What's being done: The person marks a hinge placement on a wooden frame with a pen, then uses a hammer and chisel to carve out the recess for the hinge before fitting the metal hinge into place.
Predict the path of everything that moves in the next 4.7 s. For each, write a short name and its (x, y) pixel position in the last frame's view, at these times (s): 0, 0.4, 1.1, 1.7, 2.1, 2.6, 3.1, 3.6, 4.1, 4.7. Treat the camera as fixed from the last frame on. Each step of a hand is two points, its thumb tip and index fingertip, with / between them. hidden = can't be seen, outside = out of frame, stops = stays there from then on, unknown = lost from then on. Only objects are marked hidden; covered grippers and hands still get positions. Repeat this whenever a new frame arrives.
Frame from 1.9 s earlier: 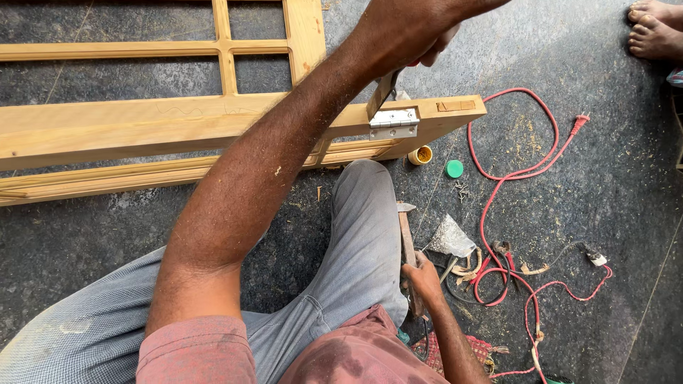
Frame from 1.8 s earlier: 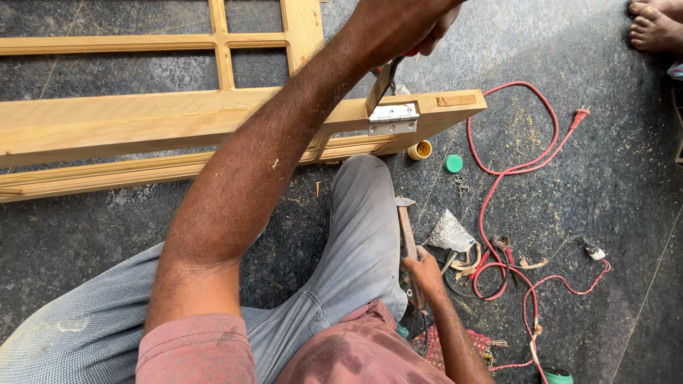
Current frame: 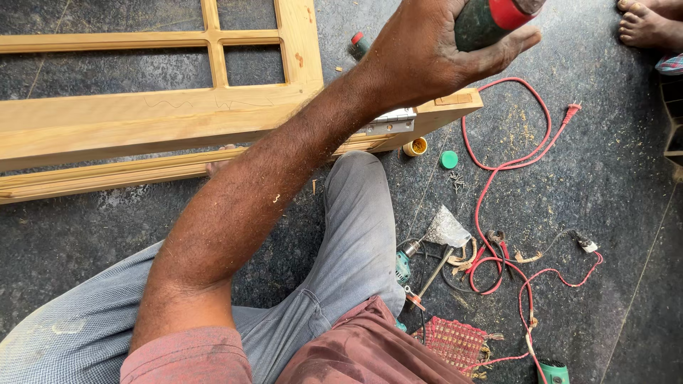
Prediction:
large chisel with green and red handle: (478, 26) (478, 39) (462, 37) (490, 5) (423, 5) outside (493, 3) (489, 10) (480, 46) (446, 20)
hammer with wooden handle: hidden hidden (665, 96) (511, 53) (454, 71) (446, 94) (445, 101) (441, 107) (446, 78) (462, 88)
wooden window frame: (203, 130) (203, 130) (203, 130) (203, 130) (181, 105) (197, 79) (200, 82) (196, 91) (197, 94) (203, 110)
left hand: (524, 52)/(517, 0) (532, 72)/(526, 28) (524, 63)/(510, 37) (543, 48)/(527, 19) outside (548, 34)/(526, 1) (537, 39)/(515, 14) (533, 41)/(507, 26) (524, 76)/(509, 45) (510, 18)/(504, 11)
right hand: (636, 149)/(663, 135) (624, 148)/(647, 129) (631, 156)/(653, 131) (499, 60)/(496, 49) (444, 69)/(442, 62) (446, 65)/(435, 83) (449, 66)/(443, 76) (442, 71)/(434, 85) (443, 72)/(442, 74) (456, 79)/(455, 70)

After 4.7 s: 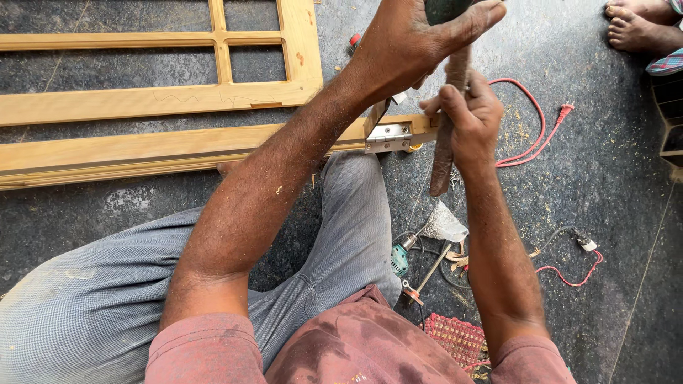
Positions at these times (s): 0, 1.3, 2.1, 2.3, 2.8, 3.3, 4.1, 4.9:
large chisel with green and red handle: (427, 32) (386, 104) (390, 58) (391, 57) (474, 52) (479, 113) (458, 95) (307, 94)
hammer with wooden handle: (452, 91) hidden (457, 87) (444, 88) (444, 125) (503, 72) (603, 131) (466, 82)
wooden window frame: (203, 147) (210, 159) (199, 153) (202, 141) (214, 137) (247, 117) (247, 117) (252, 108)
left hand: (489, 24)/(484, 16) (460, 36)/(455, 31) outside outside (516, 93)/(517, 44) (512, 148)/(502, 110) (499, 124)/(482, 100) unknown
right hand: (445, 84)/(444, 73) (563, 31)/(578, 37) (450, 81)/(457, 44) (440, 85)/(448, 55) (438, 90)/(437, 82) (495, 68)/(531, 16) (565, 161)/(632, 98) (461, 85)/(482, 46)

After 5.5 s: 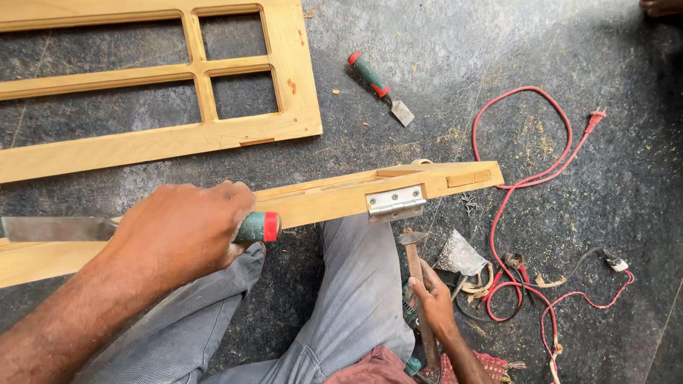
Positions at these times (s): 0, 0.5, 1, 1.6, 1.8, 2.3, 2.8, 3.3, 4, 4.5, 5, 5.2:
large chisel with green and red handle: (133, 228) (291, 160) (419, 98) (428, 111) (434, 117) (440, 138) (419, 178) (421, 89) (427, 49) (401, 16) (370, 85) (369, 79)
hammer with wooden handle: (418, 286) (431, 267) (440, 272) (445, 268) (451, 270) outside outside outside outside outside outside outside
wooden window frame: (261, 209) (55, 305) stops
left hand: (240, 240)/(232, 215) (334, 209)/(299, 164) (500, 145)/(481, 96) (510, 162)/(478, 120) (508, 162)/(479, 126) (493, 177)/(463, 137) (466, 202)/(462, 170) (506, 118)/(446, 96) (513, 90)/(471, 61) outside/(461, 3) outside/(444, 14) outside
right hand: (411, 277)/(418, 255) (417, 270)/(432, 234) (428, 271)/(444, 232) (433, 269)/(450, 229) (439, 271)/(459, 230) (672, 273)/outside (609, 277)/outside (601, 269)/(680, 193) (625, 268)/outside (631, 268)/outside (651, 284)/outside outside/(654, 235)

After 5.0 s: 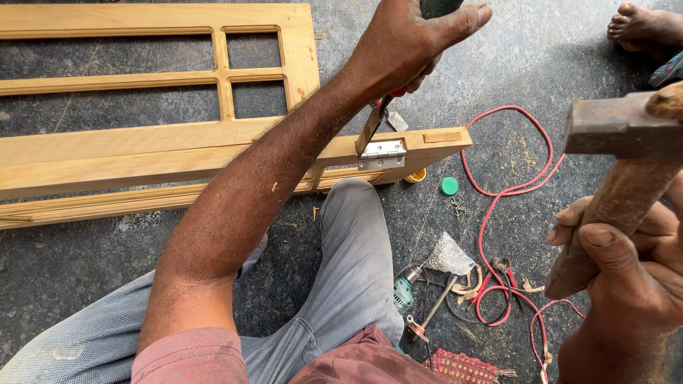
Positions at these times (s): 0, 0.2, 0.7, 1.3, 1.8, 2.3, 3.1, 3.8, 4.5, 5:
large chisel with green and red handle: (391, 94) (389, 94) (399, 95) (384, 88) (352, 55) (230, 171) (231, 227) (244, 223) (244, 218) (240, 205)
hammer with wooden handle: (625, 190) (643, 186) (647, 207) (606, 159) (576, 123) (433, 299) (434, 278) stops
wooden window frame: (192, 171) (192, 171) (192, 171) (192, 171) (192, 171) (285, 168) (314, 156) (302, 146) (302, 177) (289, 188)
silver metal hinge: (382, 155) (382, 155) (382, 155) (382, 155) (382, 155) (382, 155) (397, 162) (392, 178) (394, 198) (395, 199)
left hand: (478, 21)/(444, 48) (463, 23)/(461, 24) (472, 31)/(475, 28) (445, 17)/(436, 27) outside/(331, 5) (314, 212)/(301, 179) (308, 239)/(308, 230) (311, 227)/(310, 217) (308, 234)/(310, 213) (303, 227)/(305, 206)
right hand: (599, 228)/(625, 190) (633, 207)/(609, 213) (639, 99)/(615, 121) (586, 4)/(576, 33) (572, 133)/(584, 88) (422, 286)/(430, 262) (404, 239)/(402, 210) (405, 226)/(396, 208) (408, 218)/(382, 205) (407, 225)/(397, 188)

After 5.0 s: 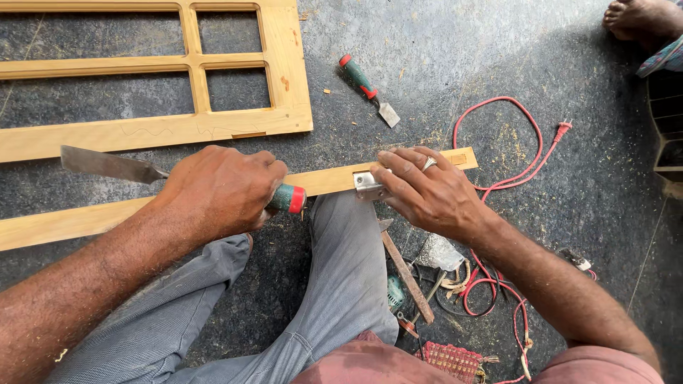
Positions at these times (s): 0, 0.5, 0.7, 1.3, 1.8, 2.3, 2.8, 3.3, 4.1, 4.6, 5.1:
large chisel with green and red handle: (173, 178) (167, 180) (170, 177) (175, 182) (180, 183) (180, 184) (182, 186) (174, 184) (176, 190) stops
right hand: (382, 210)/(374, 168) (407, 172)/(407, 162) (405, 184)/(399, 172) (430, 160)/(428, 154) (401, 185)/(400, 175) (400, 186)/(398, 175) (425, 153)/(430, 120) (399, 211)/(400, 178) (403, 175)/(405, 171) (403, 171)/(403, 165) (400, 167)/(414, 164)

